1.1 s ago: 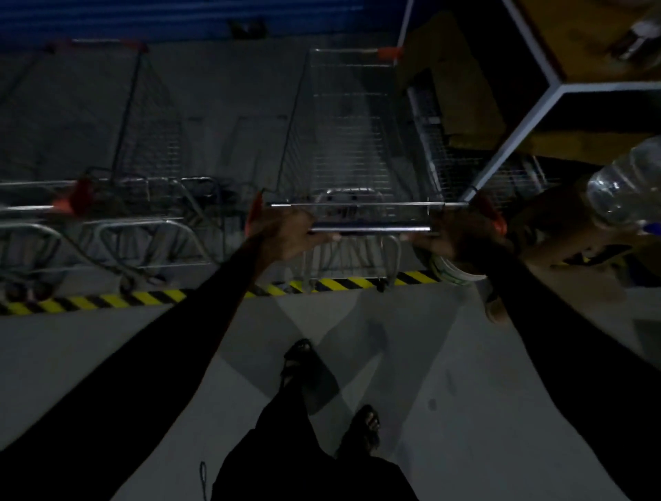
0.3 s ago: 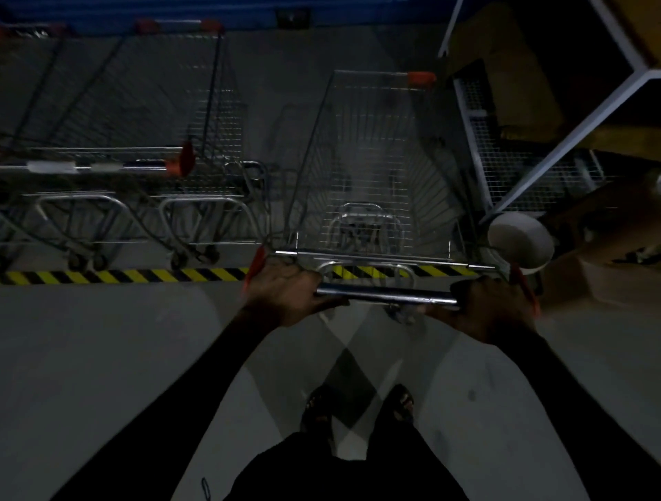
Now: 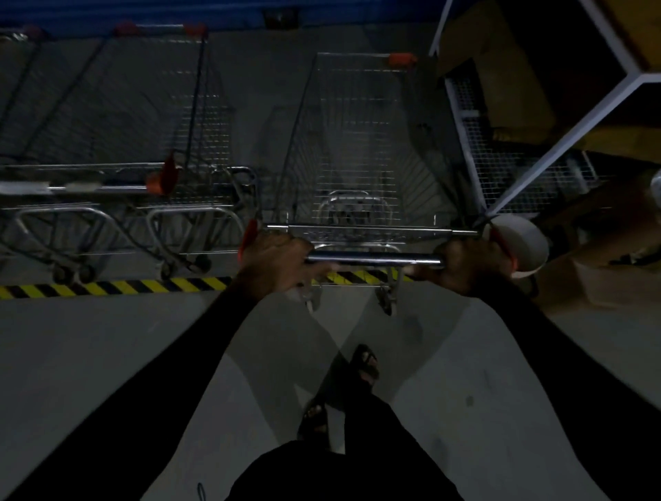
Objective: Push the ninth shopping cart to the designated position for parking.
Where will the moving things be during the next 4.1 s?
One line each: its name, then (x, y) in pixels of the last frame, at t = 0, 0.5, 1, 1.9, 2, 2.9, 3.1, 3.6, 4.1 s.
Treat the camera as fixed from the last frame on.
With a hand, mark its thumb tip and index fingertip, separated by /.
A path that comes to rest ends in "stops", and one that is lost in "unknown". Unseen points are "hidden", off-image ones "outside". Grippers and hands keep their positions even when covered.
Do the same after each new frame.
metal shopping cart with red trim: (364, 170) (356, 106) (332, 85) (305, 81) (303, 78) (310, 86) (312, 90) (294, 85) (302, 88)
left hand: (338, 264)/(295, 265) (330, 191)/(296, 200) (303, 170)/(273, 179) (296, 166)/(267, 175) (299, 163)/(268, 171) (310, 165)/(291, 176) (303, 174)/(282, 185) (298, 176)/(276, 181) (291, 176)/(270, 181)
right hand: (407, 265)/(439, 261) (388, 185)/(405, 187) (360, 164)/(393, 177) (351, 167)/(381, 170) (350, 169)/(374, 163) (334, 162)/(355, 169) (327, 173)/(354, 181) (322, 165)/(346, 167) (315, 174)/(346, 180)

